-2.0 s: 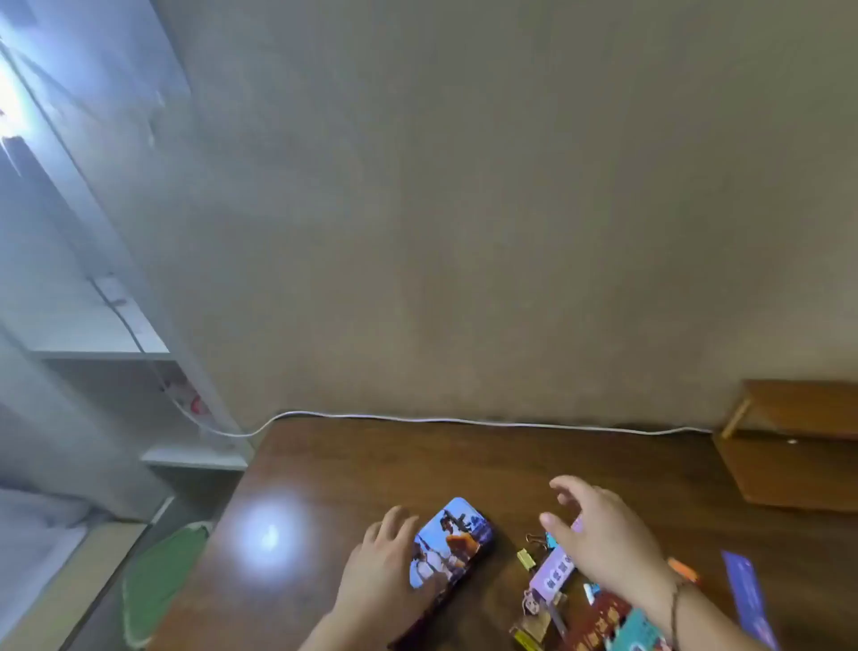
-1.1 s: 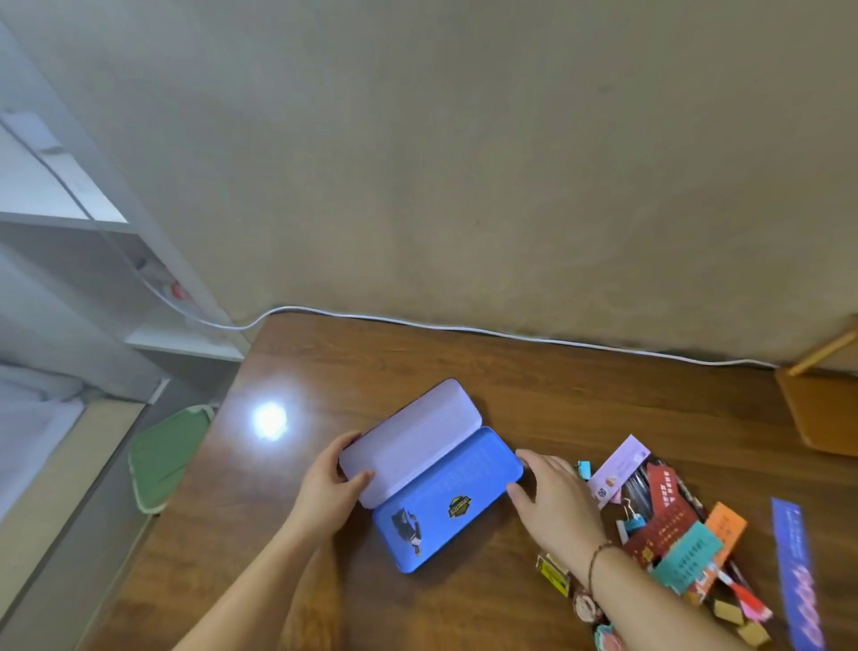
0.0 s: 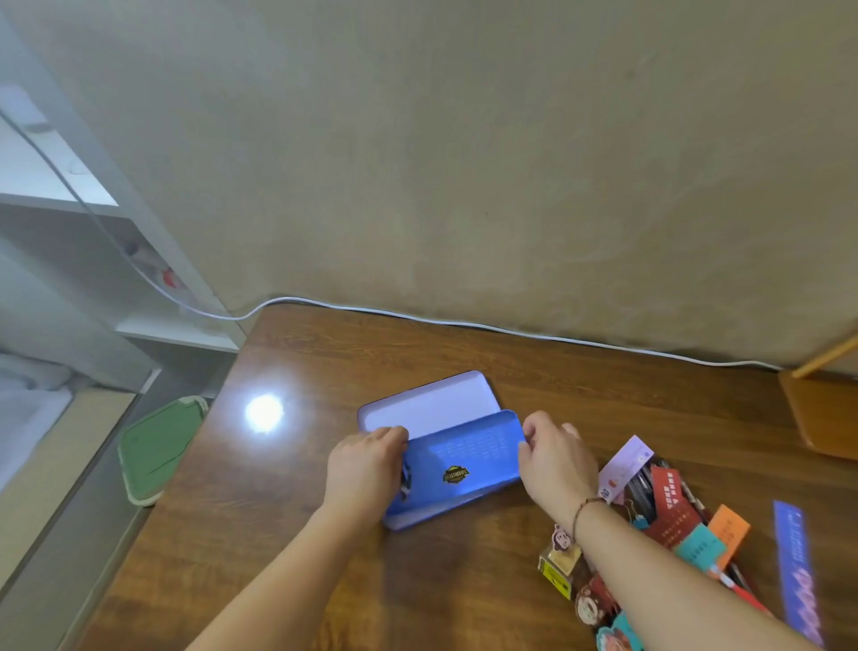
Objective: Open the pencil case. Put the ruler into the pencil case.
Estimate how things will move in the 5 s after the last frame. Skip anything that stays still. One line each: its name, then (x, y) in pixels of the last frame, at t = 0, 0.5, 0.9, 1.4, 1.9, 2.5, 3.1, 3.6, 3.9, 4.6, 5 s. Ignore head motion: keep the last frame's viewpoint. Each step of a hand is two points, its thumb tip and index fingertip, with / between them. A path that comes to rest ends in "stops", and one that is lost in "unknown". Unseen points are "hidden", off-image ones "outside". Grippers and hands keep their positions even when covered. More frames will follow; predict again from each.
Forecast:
blue pencil case tray: (453, 466) (455, 598) (428, 621) (417, 626) (426, 617) stops
dark red cartoon ruler: (657, 540) (657, 540) (657, 540) (636, 581) (685, 526) (683, 573) (698, 585) (706, 584) (674, 576) (610, 560) (614, 537)
blue-purple cartoon ruler: (799, 583) (799, 583) (799, 583) (799, 583) (799, 583) (813, 603) (824, 606) (802, 493) (667, 563) (616, 558) (636, 564)
teal cartoon ruler: (686, 558) (686, 558) (686, 558) (686, 558) (686, 558) (686, 558) (686, 558) (686, 558) (686, 558) (691, 604) (671, 519)
left hand: (389, 466)/(392, 461) (491, 532)/(505, 497) (496, 609)/(480, 536) (519, 577)/(521, 561) (586, 498)/(582, 493) (675, 517)/(687, 527) (677, 516)/(688, 530) (673, 518)/(689, 526) (665, 533)/(673, 518) (618, 526)/(622, 519) (634, 526)/(633, 516)
right hand: (525, 434)/(524, 426) (469, 600)/(462, 578) (459, 637)/(447, 638) (637, 574)/(622, 533) (687, 526)/(684, 525) (787, 562)/(799, 510) (794, 569)/(786, 500) outside (720, 636)/(733, 650) (748, 569)/(759, 580) (741, 619)/(723, 622)

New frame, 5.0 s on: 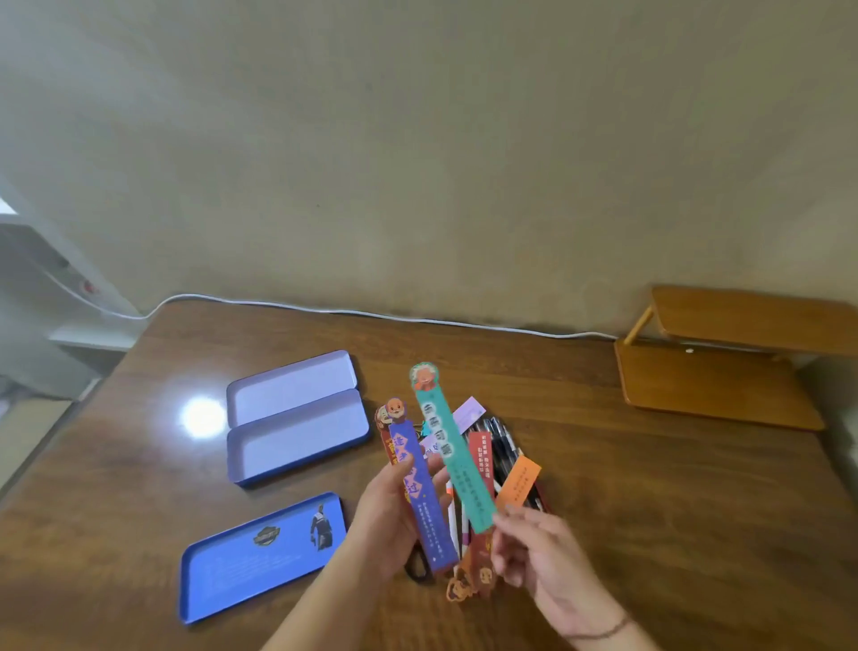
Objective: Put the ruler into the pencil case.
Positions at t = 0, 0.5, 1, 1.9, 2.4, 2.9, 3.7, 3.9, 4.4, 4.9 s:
dark red cartoon ruler: (394, 463) (373, 469) (341, 467) hidden hidden hidden hidden hidden hidden hidden
blue-purple cartoon ruler: (420, 489) (383, 478) (352, 477) (314, 457) (318, 455) (327, 464) (272, 458) (266, 457) (255, 459) (254, 445)
teal cartoon ruler: (453, 450) (407, 507) (381, 510) (352, 515) (354, 508) (362, 488) (312, 464) (305, 465) (290, 466) hidden
orange cartoon ruler: (511, 498) (503, 512) (536, 504) (332, 493) (336, 491) (343, 491) (297, 457) (292, 456) (276, 459) hidden
red cartoon ruler: (483, 507) (483, 507) (483, 507) (463, 494) (503, 497) (406, 510) (330, 484) (323, 482) (314, 472) hidden
lilac cartoon ruler: (450, 428) (450, 428) (450, 428) (450, 428) (450, 428) (450, 428) (435, 444) (434, 447) (417, 388) (287, 467)
left hand: (417, 455)/(433, 453) (406, 473)/(407, 462) (369, 475)/(381, 469) (333, 466)/(343, 451) (333, 480)/(339, 453) (331, 444)/(365, 464) (303, 487)/(298, 462) (298, 485)/(290, 462) (288, 475)/(291, 463) (284, 453)/(302, 439)
right hand: (490, 523)/(482, 530) (499, 479)/(514, 485) (572, 458)/(563, 435) (413, 522)/(434, 554) (480, 542)/(477, 561) (449, 422)/(423, 435) (450, 416)/(462, 387) (439, 435)/(460, 395) (443, 423)/(442, 413) (280, 508)/(299, 498)

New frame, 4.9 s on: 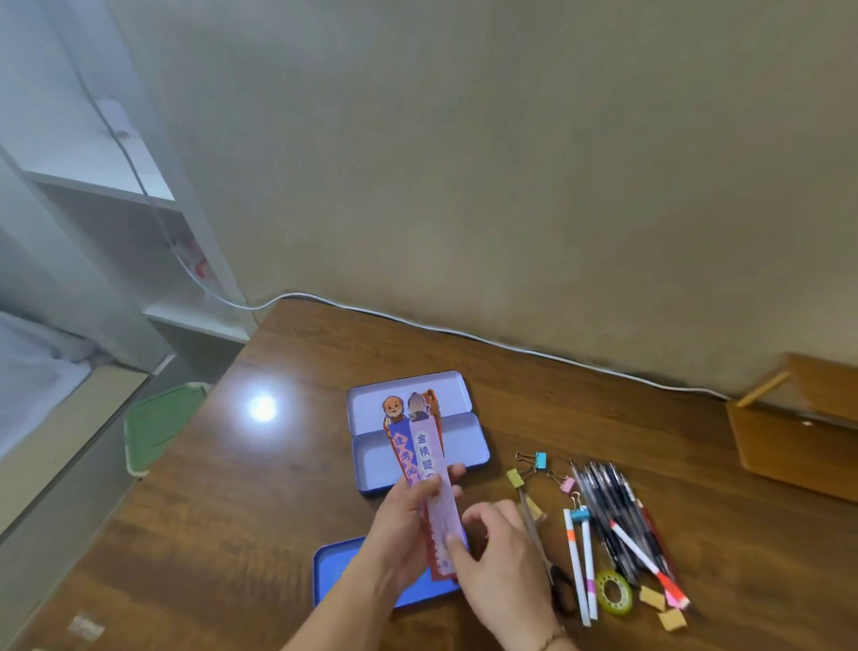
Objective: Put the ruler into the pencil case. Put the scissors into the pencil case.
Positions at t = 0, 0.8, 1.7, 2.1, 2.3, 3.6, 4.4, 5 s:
lilac cartoon ruler: (436, 487) (405, 494) (401, 442) (443, 440) (422, 439) (420, 439) (445, 464) (445, 464)
left hand: (438, 474)/(448, 460) (365, 416)/(370, 428) (333, 400)/(333, 418) (372, 440)/(371, 416) (381, 460)/(383, 426) (386, 448)/(384, 423) (402, 457)/(397, 424) (426, 514)/(415, 441)
right hand: (444, 530)/(460, 523) (425, 491)/(420, 506) (447, 449)/(438, 436) (490, 432)/(477, 419) (459, 427)/(455, 416) (458, 420)/(466, 417) (553, 462)/(551, 457) (528, 542)/(536, 546)

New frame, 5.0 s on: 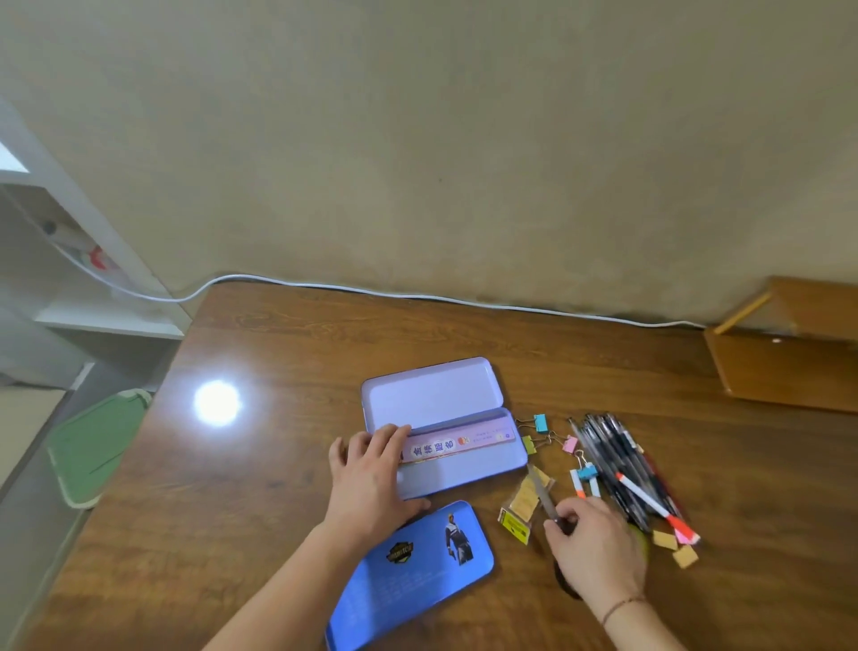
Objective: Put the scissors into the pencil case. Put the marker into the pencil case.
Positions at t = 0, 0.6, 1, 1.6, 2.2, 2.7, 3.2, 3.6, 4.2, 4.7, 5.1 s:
black-handled scissors: (556, 521) (452, 483) (444, 455) (424, 477) (427, 487) stops
white marker with orange band: (579, 489) (579, 489) hidden hidden (587, 525) (477, 462) (428, 450) (442, 445) (448, 445) (440, 446) (440, 446)
white marker with pink band: (595, 489) (595, 489) (595, 489) (595, 489) (595, 489) (595, 489) (595, 489) (595, 489) (601, 484) (444, 459) (444, 448)
left hand: (432, 509)/(406, 430) (452, 521)/(441, 469) (449, 494)/(431, 440) (434, 509)/(421, 460) (449, 506)/(425, 421) (418, 496)/(402, 468) (413, 496)/(403, 465) (426, 490)/(420, 457) (454, 480)/(458, 462) (413, 481)/(414, 450) (434, 478)/(424, 437)
right hand: (542, 515)/(551, 517) (466, 462)/(470, 467) (495, 420)/(494, 418) (546, 454)/(542, 454) (574, 542)/(588, 550) (493, 477)/(502, 476) (437, 458)/(451, 447) (489, 456)/(498, 453) (592, 507)/(597, 513) (461, 459)/(463, 453) (454, 463)/(463, 442)

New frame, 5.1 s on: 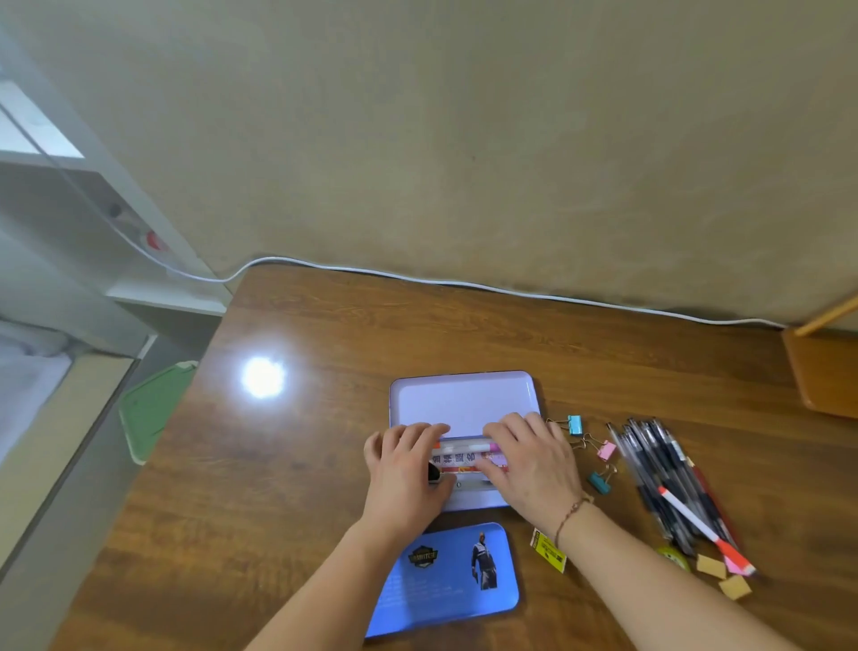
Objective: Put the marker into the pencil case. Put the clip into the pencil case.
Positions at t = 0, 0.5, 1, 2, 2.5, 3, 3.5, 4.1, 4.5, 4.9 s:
white marker with pink band: (465, 446) (477, 447) (479, 449) stops
white marker with red cap: (705, 529) (705, 529) (705, 529) (549, 482) (474, 467) (462, 462) (485, 460) stops
blue binder clip: (599, 482) (599, 482) (599, 482) (599, 482) (599, 482) (599, 482) (600, 482) (565, 460) (529, 450) (531, 443)
left hand: (454, 474)/(447, 432) (459, 468)/(457, 435) (459, 468)/(457, 437) (420, 463)/(433, 438) (397, 466)/(425, 436) (419, 464)/(434, 437) (497, 502)/(484, 437) (494, 491)/(487, 448) (483, 486)/(477, 444) (487, 489)/(482, 446)
right hand: (476, 462)/(488, 440) (504, 470)/(507, 437) (531, 459)/(521, 423) (569, 491)/(555, 466) (494, 473)/(486, 462) (505, 465)/(496, 449) (593, 485)/(599, 464) (562, 467)/(550, 450) (532, 446)/(524, 438) (529, 435)/(534, 428)

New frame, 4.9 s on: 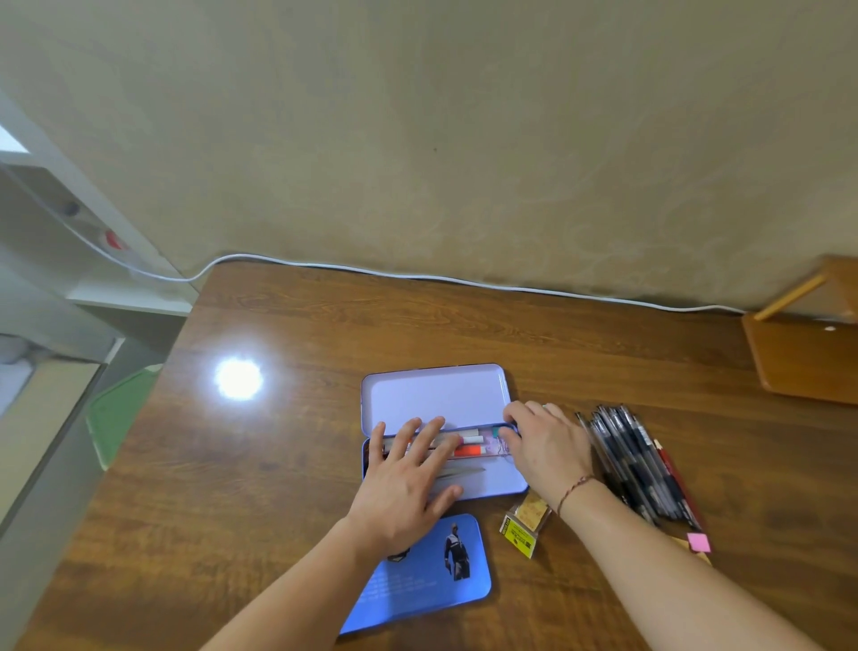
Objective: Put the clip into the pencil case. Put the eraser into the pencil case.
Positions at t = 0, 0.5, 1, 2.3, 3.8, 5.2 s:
blue binder clip: (544, 412) (542, 410) (512, 484) stops
pink binder clip: (576, 437) (576, 437) (576, 437) (555, 439) (496, 448) (496, 448)
yellow binder clip: (529, 437) (529, 437) (529, 437) (529, 437) (526, 437) (484, 477)
left hand: (458, 480)/(454, 438) (464, 491)/(460, 437) (492, 501)/(482, 470) (473, 478)/(471, 459) (475, 495)/(468, 470) (470, 507)/(472, 479)
right hand: (500, 425)/(505, 419) (540, 412)/(539, 397) (511, 474)/(524, 492) (549, 435)/(554, 414) (538, 439)/(531, 421) (533, 467)/(530, 456)

